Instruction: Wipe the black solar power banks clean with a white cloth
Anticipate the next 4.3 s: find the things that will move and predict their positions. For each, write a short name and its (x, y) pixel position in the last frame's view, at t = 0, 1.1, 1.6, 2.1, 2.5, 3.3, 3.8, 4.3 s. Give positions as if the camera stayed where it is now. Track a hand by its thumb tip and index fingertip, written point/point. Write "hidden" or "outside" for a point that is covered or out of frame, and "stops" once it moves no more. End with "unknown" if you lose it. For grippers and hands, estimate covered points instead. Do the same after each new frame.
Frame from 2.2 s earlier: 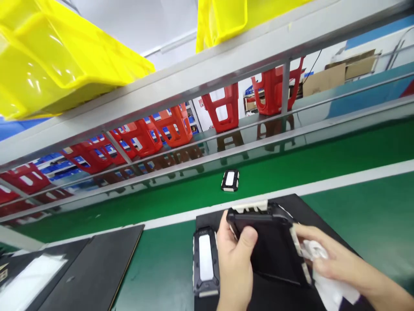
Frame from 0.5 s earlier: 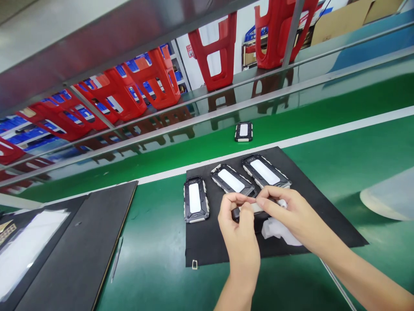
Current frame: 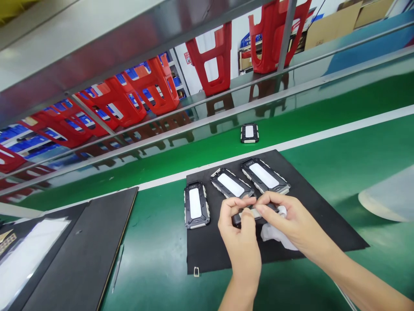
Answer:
black solar power bank: (256, 219) (253, 225) (247, 228) (258, 228) (244, 227) (249, 225) (242, 221) (233, 213)
white cloth: (278, 232) (262, 207) (243, 216) (257, 217) (240, 214) (254, 208) (251, 200) (248, 192)
left hand: (247, 209)/(247, 206) (252, 220)/(247, 213) (254, 222)/(252, 214) (269, 230)/(259, 224) (253, 224)/(247, 213) (245, 214)/(240, 213) (239, 208)/(233, 208) (218, 194)/(218, 196)
right hand: (255, 203)/(258, 215) (268, 194)/(249, 197) (247, 225)/(227, 218) (272, 222)/(248, 215) (269, 223)/(243, 215) (282, 219)/(260, 215) (262, 223)/(240, 220) (240, 212)/(226, 200)

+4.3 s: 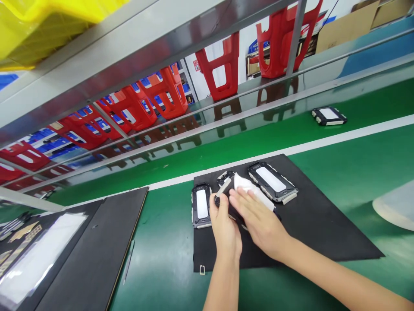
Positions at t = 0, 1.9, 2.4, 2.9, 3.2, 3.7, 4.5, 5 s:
black solar power bank: (238, 212) (241, 218) (239, 221) (221, 211) (218, 213) (239, 202) (245, 218) (237, 205)
white cloth: (252, 192) (243, 217) (235, 195) (262, 237) (283, 269) (275, 265) (243, 185) (275, 222)
left hand: (224, 193)/(224, 195) (210, 212)/(260, 201) (209, 209)/(248, 200) (191, 206)/(227, 186) (192, 209)/(223, 190) unknown
right hand: (244, 211)/(231, 198) (261, 259)/(231, 256) (255, 221)/(230, 219) unknown

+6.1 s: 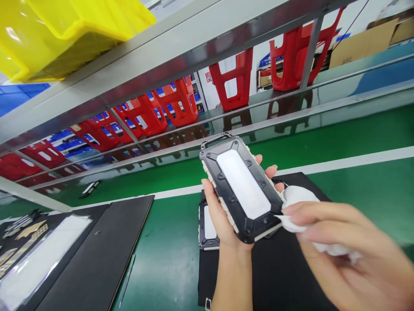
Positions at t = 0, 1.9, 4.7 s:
white cloth: (304, 214) (264, 185) (292, 248)
right hand: (303, 230)/(300, 232) (268, 163)/(246, 162) (273, 205)/(260, 203)

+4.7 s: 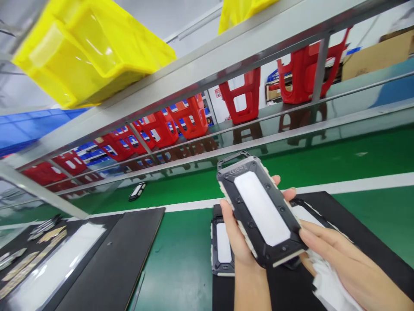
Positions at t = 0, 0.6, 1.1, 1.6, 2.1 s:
left hand: (223, 197)/(278, 181) (320, 300)/(208, 194) unknown

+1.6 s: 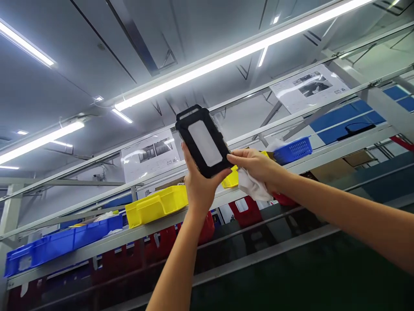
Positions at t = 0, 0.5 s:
black solar power bank: (203, 143) (186, 105)
white cloth: (254, 184) (228, 141)
left hand: (231, 170)/(180, 143) (208, 134)/(165, 107)
right hand: (221, 157)/(230, 167) (202, 121)/(204, 129)

